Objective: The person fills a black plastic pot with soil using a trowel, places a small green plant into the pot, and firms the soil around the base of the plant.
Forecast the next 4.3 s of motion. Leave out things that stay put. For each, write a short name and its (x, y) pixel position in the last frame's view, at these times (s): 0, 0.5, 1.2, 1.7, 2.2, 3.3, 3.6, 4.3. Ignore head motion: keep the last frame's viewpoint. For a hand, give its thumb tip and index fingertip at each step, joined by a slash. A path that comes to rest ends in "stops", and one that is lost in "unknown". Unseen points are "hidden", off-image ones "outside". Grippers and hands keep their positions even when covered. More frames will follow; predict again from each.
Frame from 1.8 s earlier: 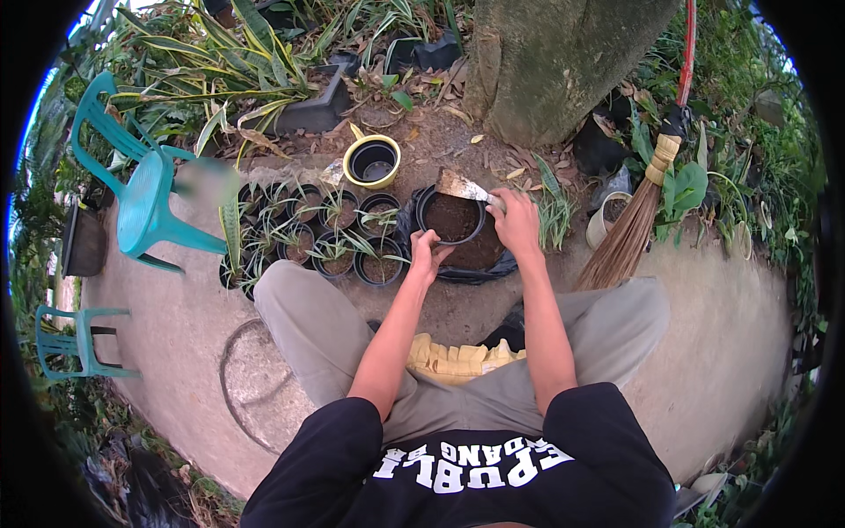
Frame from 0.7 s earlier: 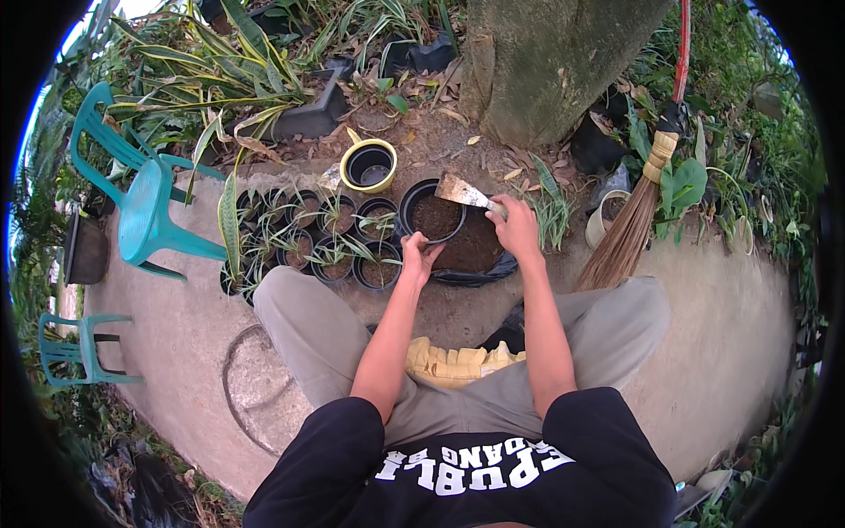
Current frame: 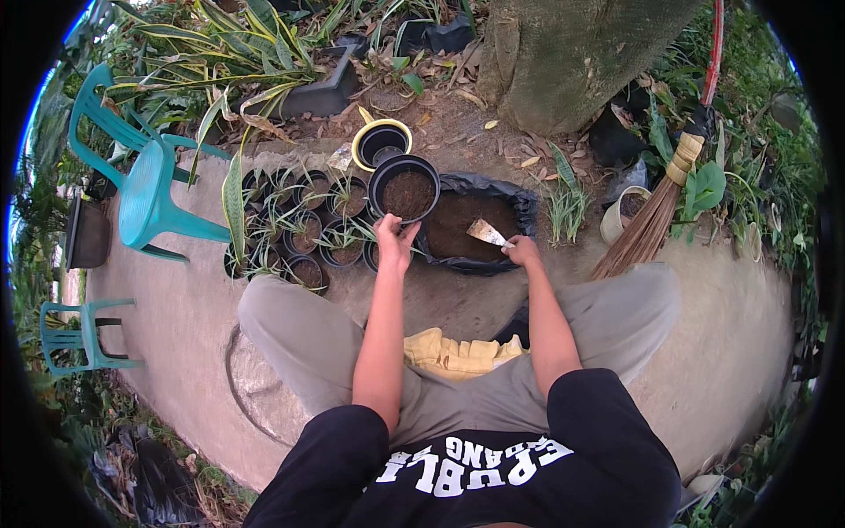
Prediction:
black plastic pot with soil: (404, 190) (386, 199) (410, 195) (431, 188) (437, 191) (451, 197) (433, 195) (404, 197)
flat-bladed trowel with pale handle: (491, 235) (459, 234) (475, 223) (515, 190) (499, 179) (488, 176) (507, 180) (481, 255)
left hand: (397, 217)/(392, 214) (380, 230)/(377, 223) (400, 225)/(394, 219) (421, 214)/(414, 211) (429, 216)/(424, 213) (442, 222)/(435, 220) (423, 219)/(415, 217) (393, 225)/(387, 222)
right hand: (502, 250)/(508, 242) (465, 245)/(470, 238) (480, 235)/(487, 229) (528, 209)/(534, 198) (513, 198)/(520, 183) (513, 197)/(518, 181) (520, 201)/(526, 189) (494, 265)/(498, 257)

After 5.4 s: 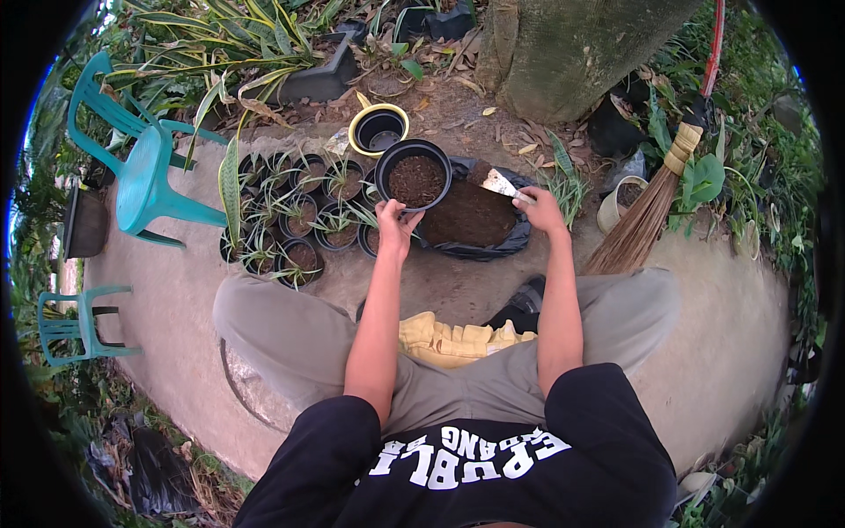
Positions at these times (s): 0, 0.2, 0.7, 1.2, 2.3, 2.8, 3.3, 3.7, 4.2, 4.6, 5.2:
black plastic pot with soil: (413, 176) (424, 175) (446, 179) (440, 177) (461, 200) (476, 215) stops
flat-bladed trowel with pale handle: (503, 186) (513, 162) (500, 163) (492, 156) (518, 180) (499, 216) (484, 213) (474, 219) (472, 214) (473, 203) (476, 213)
left hand: (401, 203)/(397, 199) (414, 201)/(411, 198) (436, 203)/(430, 200) (430, 204)/(426, 202) (445, 216)/(444, 212) (458, 222)/(455, 221) (452, 221)/(448, 216) (457, 221)/(451, 215) (478, 244)/(445, 201) stops
right hand: (515, 202)/(520, 192) (527, 182)/(534, 171) (513, 181)/(519, 166) (511, 177)/(516, 163) (536, 197)/(541, 193) (509, 218)/(516, 223) (496, 207)/(503, 208) (484, 216)/(487, 209) (477, 215)/(477, 201) (477, 193)/(471, 184) (485, 211)/(490, 200)

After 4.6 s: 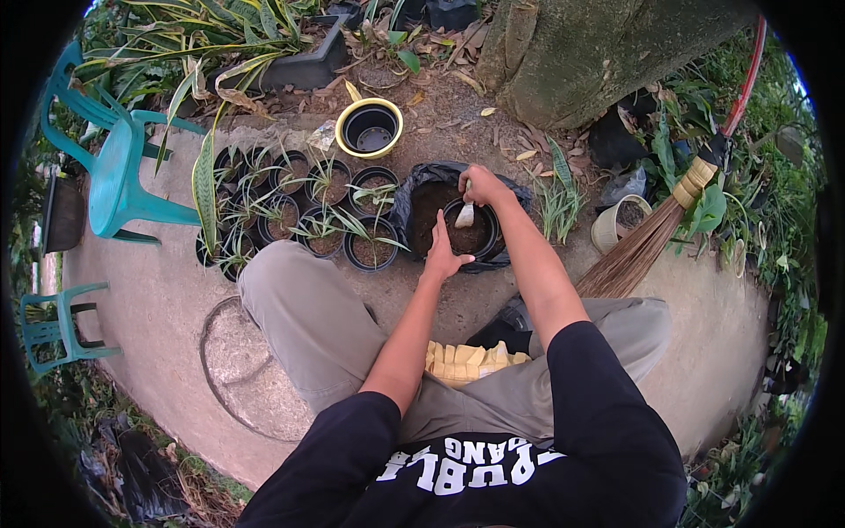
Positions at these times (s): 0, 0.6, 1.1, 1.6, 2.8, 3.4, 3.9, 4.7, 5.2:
flat-bladed trowel with pale handle: (466, 211) (469, 222) (467, 237) (462, 231) (463, 234) (462, 229) (461, 224) (459, 233) (461, 222)
right hand: (470, 201)/(465, 191) (478, 221)/(484, 209) (478, 245)/(482, 242) (474, 232)/(476, 233) (478, 236)/(476, 233) (465, 228)/(466, 226) (474, 224)/(473, 221) (474, 234)/(472, 229) (473, 217)/(472, 213)

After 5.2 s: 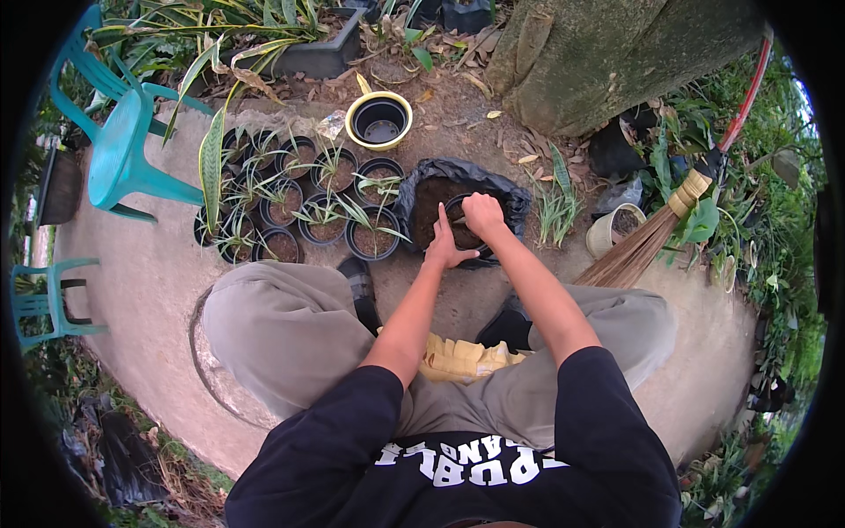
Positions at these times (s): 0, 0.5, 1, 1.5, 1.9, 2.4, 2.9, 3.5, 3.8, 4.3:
flat-bladed trowel with pale handle: (462, 219) (463, 218) (461, 230) (460, 220) (464, 216) (472, 219) (503, 205) (517, 217) (505, 222) (491, 226)
left hand: (478, 257)/(438, 204) (475, 256)/(439, 204) (476, 255)/(438, 204) (475, 255)/(438, 202) (476, 255)/(438, 203) (476, 255)/(437, 203) (474, 255)/(435, 203) (462, 224)/(430, 202) (453, 218)/(445, 213) (479, 216)/(472, 218)
right hand: (474, 215)/(473, 211) (475, 207)/(473, 205) (475, 229)/(472, 224) (473, 213)/(473, 210) (474, 206)/(475, 203) (488, 212)/(485, 209) (518, 211)/(523, 199) (532, 225)/(533, 224) (509, 237)/(516, 230) (493, 249)/(501, 239)

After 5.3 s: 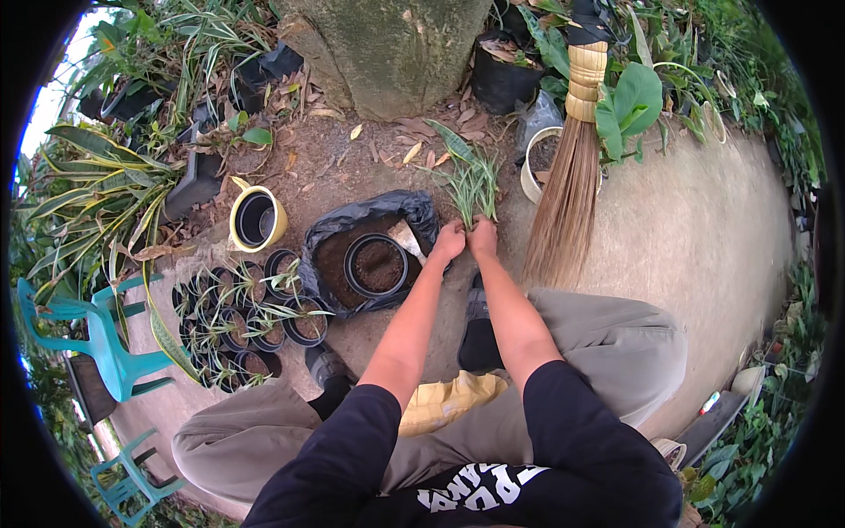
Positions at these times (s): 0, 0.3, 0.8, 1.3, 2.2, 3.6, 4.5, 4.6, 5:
small green plant with striped leaves: (463, 198) (456, 196) (452, 196) (452, 189) (450, 181) (451, 176) (445, 182) (446, 182) (440, 187)
left hand: (461, 230)/(462, 221) (457, 225)/(456, 219) (453, 214)/(451, 212) (448, 206)/(442, 200) (438, 194)/(441, 188) (442, 197)/(438, 193) (436, 198)/(440, 193) (436, 200)/(440, 195) (444, 199)/(443, 199)
right hand: (469, 229)/(474, 218) (461, 225)/(467, 217) (461, 222)/(459, 215) (453, 212)/(449, 204) (461, 195)/(456, 188) (445, 203)/(449, 202) (453, 200)/(450, 194) stops

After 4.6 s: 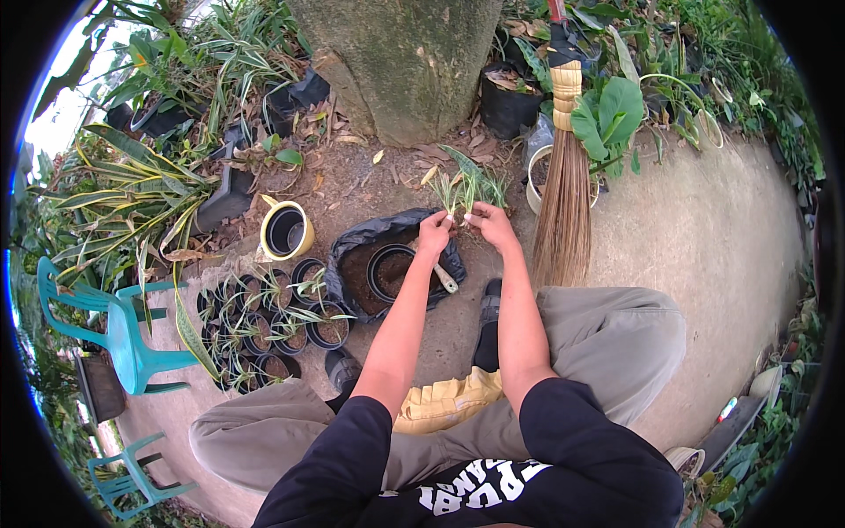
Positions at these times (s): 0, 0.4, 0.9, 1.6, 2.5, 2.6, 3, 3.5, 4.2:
small green plant with striped leaves: (459, 199) (454, 203) (453, 203) (455, 216) (415, 173) (383, 164) (346, 175) (332, 184) (302, 215)
left hand: (451, 216)/(455, 212) (458, 215)/(458, 215) (454, 219)/(446, 218) (463, 234)/(459, 232) (423, 196)/(423, 192) (396, 189)/(400, 184) (347, 206)/(349, 196) (340, 229)/(342, 220) (321, 233)/(326, 223)
right hand: (466, 216)/(464, 210) (465, 221)/(467, 213) (466, 226)/(471, 219) (469, 236)/(469, 230) (437, 200)/(434, 196) (427, 193)/(425, 188) (339, 213)/(348, 202) (323, 215)/(344, 216) (358, 247)/(366, 228)

